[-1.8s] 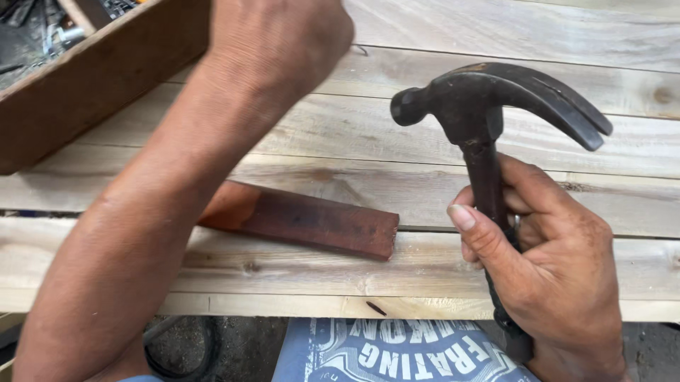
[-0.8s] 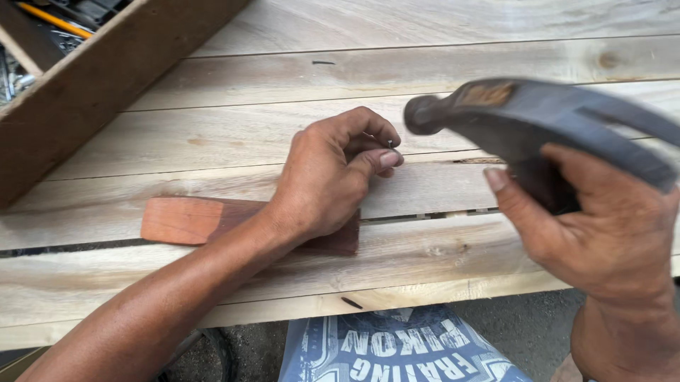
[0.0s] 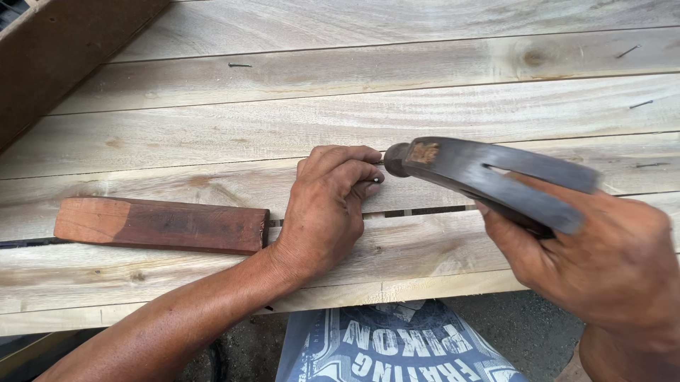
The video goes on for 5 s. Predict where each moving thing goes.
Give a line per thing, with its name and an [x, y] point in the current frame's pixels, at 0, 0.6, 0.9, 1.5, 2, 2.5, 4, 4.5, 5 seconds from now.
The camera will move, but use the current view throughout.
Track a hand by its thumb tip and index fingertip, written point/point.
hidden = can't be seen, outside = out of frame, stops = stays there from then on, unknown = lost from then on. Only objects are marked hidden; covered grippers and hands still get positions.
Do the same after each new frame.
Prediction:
black claw hammer: [494, 189] [545, 187] [501, 195] [493, 142] [383, 131] [386, 113] [472, 114] [434, 120] [432, 136]
small steel nail: [240, 66] [240, 66] [240, 66] [246, 64] [251, 62] hidden [371, 123] hidden hidden
left hand: [372, 184]/[376, 183] [372, 184]/[378, 184] [371, 185]/[380, 184] [258, 95]/[267, 79] [233, 69]/[242, 66] [245, 72]/[254, 54] [367, 129]/[368, 129] [362, 131]/[366, 132] [357, 125]/[368, 128]
right hand: [493, 220]/[507, 184] [502, 221]/[515, 175] [486, 232]/[501, 197] [477, 170]/[488, 137] [404, 164]/[408, 130] [400, 147]/[412, 111] [468, 157]/[484, 113] [451, 164]/[468, 148] [451, 174]/[460, 138]

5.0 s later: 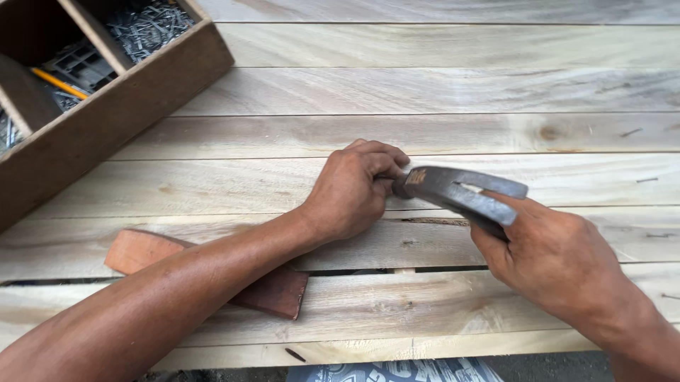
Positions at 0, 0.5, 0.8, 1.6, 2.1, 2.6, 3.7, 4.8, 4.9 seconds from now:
black claw hammer: [459, 195] [438, 190] [394, 147] [234, 66] [264, 69] [322, 67] [456, 114] [494, 94] [488, 97]
small steel nail: hidden hidden hidden hidden hidden [240, 26] [390, 121] [391, 132] [391, 132]
left hand: [390, 182]/[400, 184] [300, 101]/[303, 96] [268, 113]/[273, 108] [167, 29]/[177, 33] [160, 15]/[160, 12] [239, 42]/[248, 27] [386, 125]/[389, 123] [389, 137]/[387, 137] [389, 137]/[387, 137]
right hand: [478, 232]/[486, 199] [457, 230]/[463, 193] [417, 182]/[416, 134] [257, 99]/[266, 80] [284, 110]/[285, 73] [342, 113]/[352, 81] [463, 151]/[474, 132] [474, 115]/[477, 101] [476, 130]/[482, 122]

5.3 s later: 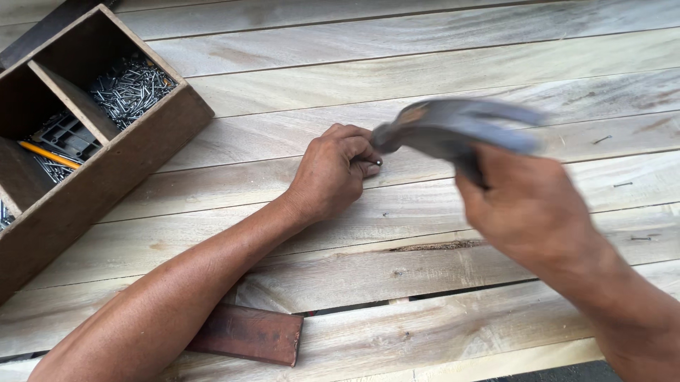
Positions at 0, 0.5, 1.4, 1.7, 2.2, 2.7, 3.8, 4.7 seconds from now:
black claw hammer: [452, 134] [423, 154] [438, 139] [411, 115] [281, 154] [298, 166] [198, 205] [288, 235]
reddish-brown wooden block: [221, 330] [221, 330] [221, 330] [221, 330] [221, 330] [221, 330] [203, 311] [271, 265]
small steel nail: hidden hidden hidden hidden hidden hidden [96, 243] [160, 279]
left hand: [377, 168]/[375, 167] [372, 168]/[377, 169] [379, 166]/[383, 159] [338, 140]/[346, 140] [141, 62]/[145, 61] [172, 49]/[160, 49] [93, 247]/[92, 228] [154, 282]/[155, 277]
right hand: [455, 167]/[463, 163] [446, 184]/[456, 178] [441, 167]/[462, 159] [414, 153]/[432, 139] [289, 186]/[306, 162] [301, 197]/[319, 172] [219, 241]/[217, 203] [277, 279]/[311, 254]

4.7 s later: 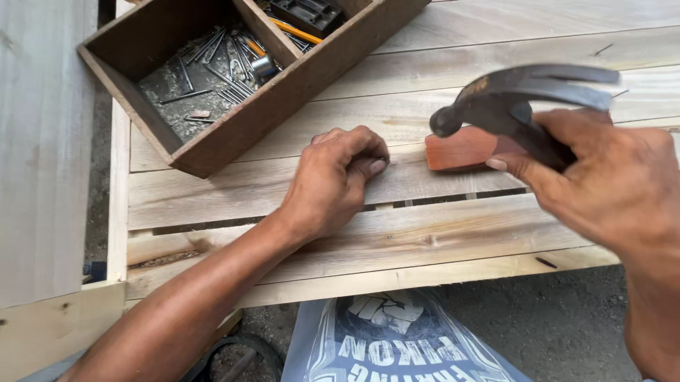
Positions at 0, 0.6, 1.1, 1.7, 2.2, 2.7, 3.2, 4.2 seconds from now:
black claw hammer: [515, 119] [505, 128] [508, 136] [454, 163] [446, 113] [429, 152] [409, 173] [521, 150]
wooden three-compartment box of nails: [266, 58] [266, 58] [266, 58] [266, 58] [266, 58] [266, 58] [286, 34] [449, 17]
small steel nail: [386, 160] [387, 165] [385, 170] [386, 168] [388, 167] hidden hidden [384, 174]
left hand: [378, 164]/[381, 159] [382, 170]/[383, 163] [377, 175]/[382, 174] [374, 173]/[382, 172] [380, 175]/[387, 163] [364, 169]/[362, 159] [297, 111]/[258, 74] [477, 44]/[482, 28]
right hand: [503, 163]/[533, 141] [493, 161]/[497, 142] [489, 172]/[487, 155] [468, 191]/[477, 168] [462, 111]/[466, 106] [437, 159]/[437, 145] [443, 170]/[429, 150] [517, 169]/[527, 141]

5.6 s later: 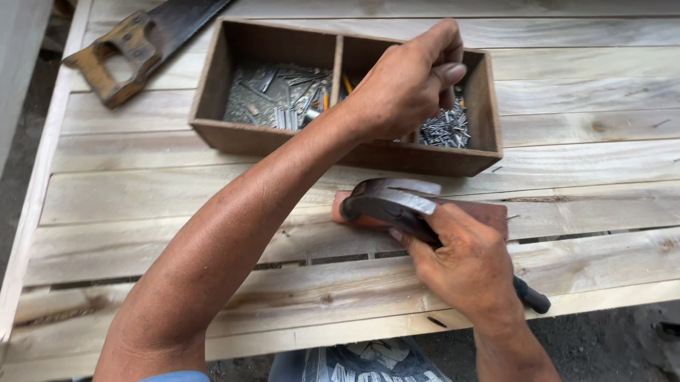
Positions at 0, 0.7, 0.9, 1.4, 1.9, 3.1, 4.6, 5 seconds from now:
black claw hammer: [398, 212] [344, 206] [280, 209] [128, 195] [113, 201] [72, 203] [162, 231] [318, 202]
small steel nail: hidden [140, 218] [28, 258] [62, 240] [61, 232] [74, 236] hidden hidden
left hand: [461, 68]/[448, 69] [123, 222]/[148, 214] [21, 261]/[35, 258] [59, 244]/[54, 233] [64, 239]/[63, 232] [75, 243]/[78, 241] [133, 243]/[76, 226] [242, 222]/[245, 170]
right hand: [397, 232]/[408, 210] [342, 245]/[352, 202] [282, 248]/[305, 237] [133, 230]/[157, 205] [122, 235]/[139, 205] [95, 248]/[93, 216] [180, 268]/[184, 218] [304, 238]/[325, 201]

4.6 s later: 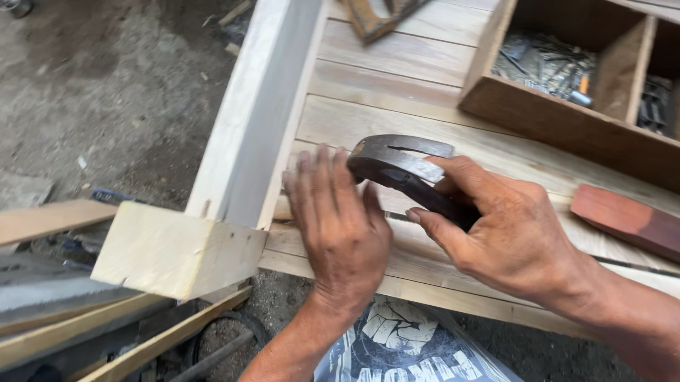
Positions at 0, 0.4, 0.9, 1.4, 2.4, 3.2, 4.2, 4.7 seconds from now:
black claw hammer: [409, 180] [569, 197] outside outside outside outside [382, 92] [357, 66]
left hand: [368, 184]/[337, 153] [490, 195]/[517, 143] outside outside/[674, 149] outside outside [302, 106]/[304, 100] [304, 108]/[306, 110]
right hand: [423, 221]/[433, 174] [544, 229]/[569, 197] outside outside outside outside [399, 128]/[403, 94] [378, 99]/[382, 71]

